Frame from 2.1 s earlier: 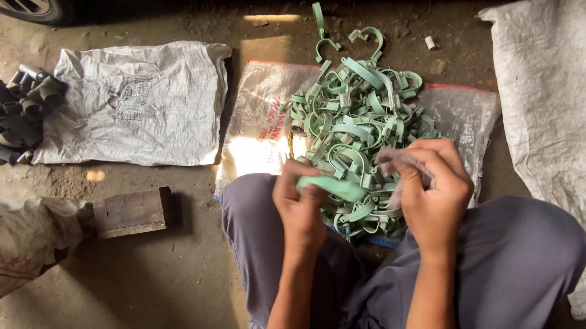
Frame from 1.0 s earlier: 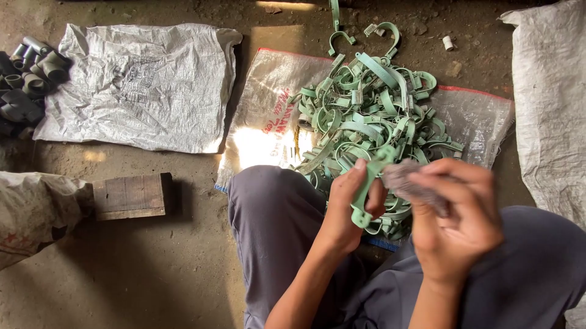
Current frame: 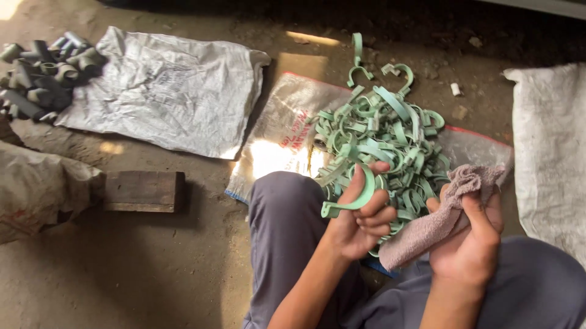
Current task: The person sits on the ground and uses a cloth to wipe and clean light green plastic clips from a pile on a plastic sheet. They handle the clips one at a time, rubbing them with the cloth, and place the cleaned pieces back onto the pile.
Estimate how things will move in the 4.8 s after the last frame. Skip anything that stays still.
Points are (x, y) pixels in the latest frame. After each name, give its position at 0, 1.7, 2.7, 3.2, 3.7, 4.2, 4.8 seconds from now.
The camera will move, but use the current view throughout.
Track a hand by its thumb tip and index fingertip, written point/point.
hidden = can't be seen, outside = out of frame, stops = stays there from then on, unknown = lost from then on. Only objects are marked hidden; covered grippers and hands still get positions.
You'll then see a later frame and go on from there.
pink cloth: (446, 210) outside (526, 326) (566, 301) outside (533, 242) (376, 191)
small light green plastic clip: (359, 196) (322, 216) (496, 250) (580, 234) (535, 263) stops
left hand: (359, 170)/(388, 171) (321, 224)/(325, 216) (499, 248)/(506, 243) (548, 230)/outside (426, 162)/(447, 155) (339, 157)/(337, 154) (312, 172)/(310, 170)
right hand: (465, 198)/(476, 178) outside (527, 276)/(526, 267) outside/(579, 254) outside (385, 177)/(384, 156) (333, 185)/(324, 182)

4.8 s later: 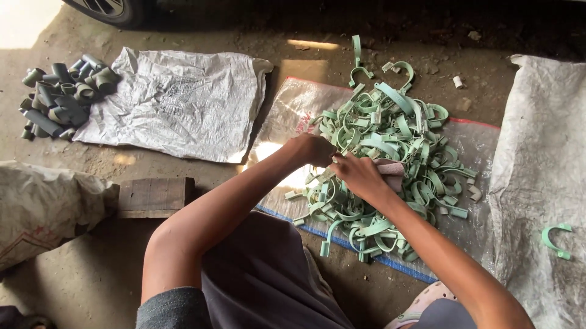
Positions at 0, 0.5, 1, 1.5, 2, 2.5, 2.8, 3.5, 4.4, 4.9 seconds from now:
pink cloth: (389, 171) (430, 110) (517, 111) (457, 89) (439, 101) (435, 99) (419, 105) (432, 114) (390, 125) (391, 127)
large light green plastic clip: (331, 160) (384, 99) (423, 99) (409, 92) (407, 104) (408, 109) (402, 108) (401, 106) (394, 103) (384, 112)
left hand: (325, 161)/(323, 160) (370, 121)/(370, 99) (388, 121)/(399, 97) (393, 117)/(394, 97) (387, 123)/(398, 98) (393, 126)/(402, 109) (392, 128)/(397, 118) (386, 128)/(393, 116) (384, 128)/(389, 116) (377, 134)/(382, 122)
right hand: (347, 169)/(337, 166) (399, 108)/(403, 89) (544, 78)/(555, 68) (450, 81)/(454, 70) (450, 99)/(438, 96) (447, 101)/(423, 107) (433, 110)/(409, 115) (434, 109)/(414, 111) (411, 113)/(391, 119) (407, 113)/(388, 120)

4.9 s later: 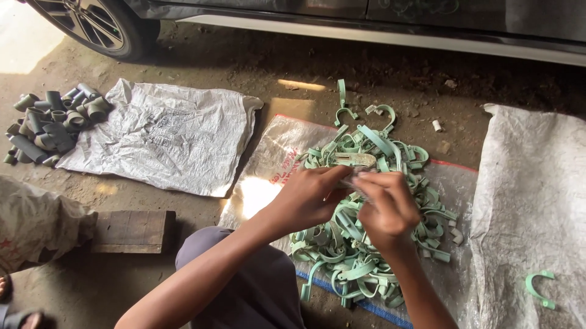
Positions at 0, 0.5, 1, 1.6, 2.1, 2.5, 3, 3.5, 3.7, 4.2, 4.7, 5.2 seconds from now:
pink cloth: (359, 186) (372, 183) (401, 185) (403, 173) (407, 181) (403, 189) (404, 187) (404, 190) (415, 193) (446, 197) (438, 187) (379, 189)
large light green plastic clip: (353, 170) (362, 171) (364, 171) (379, 173) (375, 173) (371, 172) (374, 171) (377, 182) (375, 185) (385, 191) (386, 210) (365, 187)
left hand: (346, 191)/(351, 179) (351, 191)/(356, 179) (355, 188)/(352, 178) (365, 191)/(362, 183) (361, 193)/(364, 179) (360, 193)/(364, 181) (362, 194)/(364, 183) (363, 202)/(369, 189) (361, 205)/(369, 189) (360, 198)/(379, 172) (374, 220)/(385, 198) (359, 204)/(363, 180)
right hand: (375, 173)/(356, 179) (401, 169)/(381, 172) (408, 167)/(393, 172) (412, 160)/(399, 169) (414, 165)/(399, 172) (417, 174)/(398, 182) (416, 173)/(398, 180) (416, 170)/(402, 175) (430, 159)/(424, 163) (472, 170)/(475, 166) (440, 176)/(437, 172) (398, 181)/(382, 180)

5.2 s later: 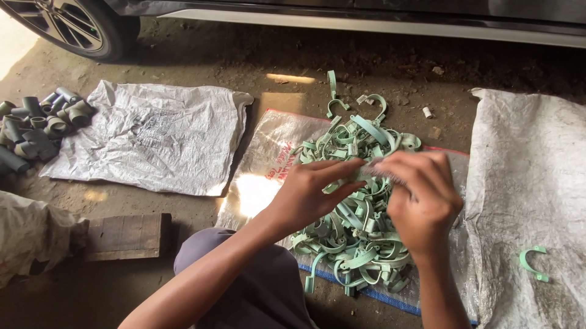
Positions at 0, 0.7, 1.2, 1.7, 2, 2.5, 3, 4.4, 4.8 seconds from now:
pink cloth: (380, 171) (388, 160) (380, 179) (410, 159) (408, 157) (407, 172) (436, 176) (392, 167) (396, 162)
large light green plastic clip: (366, 170) (368, 166) (364, 163) (374, 159) (375, 161) (379, 164) (381, 154) (363, 152) (362, 153)
left hand: (361, 188)/(364, 163) (361, 179)/(365, 159) (357, 177)/(363, 156) (363, 175)/(368, 156) (363, 175)/(366, 156) (368, 177)/(371, 157) (362, 172)/(365, 150) (360, 160)/(365, 154) (359, 164)/(363, 158)
right hand: (398, 162)/(383, 162) (406, 152)/(388, 157) (395, 159)/(379, 170) (412, 143)/(396, 154) (412, 140)/(398, 151) (412, 148)/(407, 154) (443, 151)/(445, 152) (393, 149)/(391, 150) (403, 151)/(393, 157)

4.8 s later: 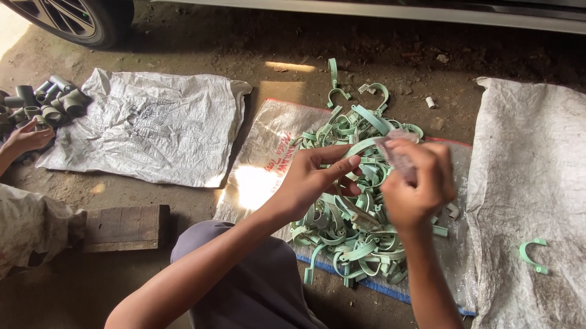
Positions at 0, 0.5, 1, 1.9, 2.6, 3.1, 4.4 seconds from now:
pink cloth: (398, 155) (438, 170) (478, 222) (382, 161) (363, 170) (443, 182) (433, 181)
large light green plastic clip: (363, 145) (370, 136) (356, 154) (353, 152) (353, 161) (352, 167) (377, 172)
left hand: (360, 157)/(365, 151) (353, 151)/(359, 160) (338, 163)/(345, 157) (351, 168)/(359, 154) (357, 168)/(364, 154) (337, 174)/(346, 160) (355, 166)/(365, 166)
right hand: (407, 143)/(396, 150) (443, 133)/(463, 129) (472, 179)/(478, 157) (392, 154)/(378, 165) (382, 156)/(376, 177) (433, 149)/(442, 124) (430, 165)/(423, 161)

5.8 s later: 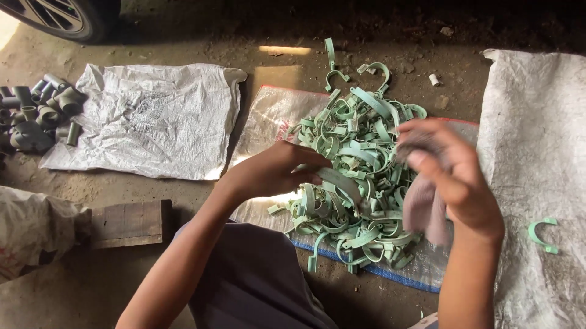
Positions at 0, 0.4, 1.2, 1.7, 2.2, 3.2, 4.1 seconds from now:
pink cloth: (423, 187) (378, 184) (365, 169) (364, 177) (393, 174) (374, 161) (390, 159)
large light green plastic clip: (339, 181) (336, 173) (341, 125) (347, 124) (357, 136) (354, 168) (374, 121)
left hand: (320, 180)/(334, 167) (322, 180)/(335, 167) (346, 157)/(354, 171) (352, 157)/(353, 147) (348, 168)/(351, 143) (371, 167)/(375, 151) (370, 157)/(367, 133)
right hand: (414, 162)/(398, 137) (346, 188)/(350, 167) (346, 154)/(359, 154) (348, 167)/(346, 156) (384, 163)/(385, 151) (380, 147)/(368, 145) (387, 146)/(387, 147)

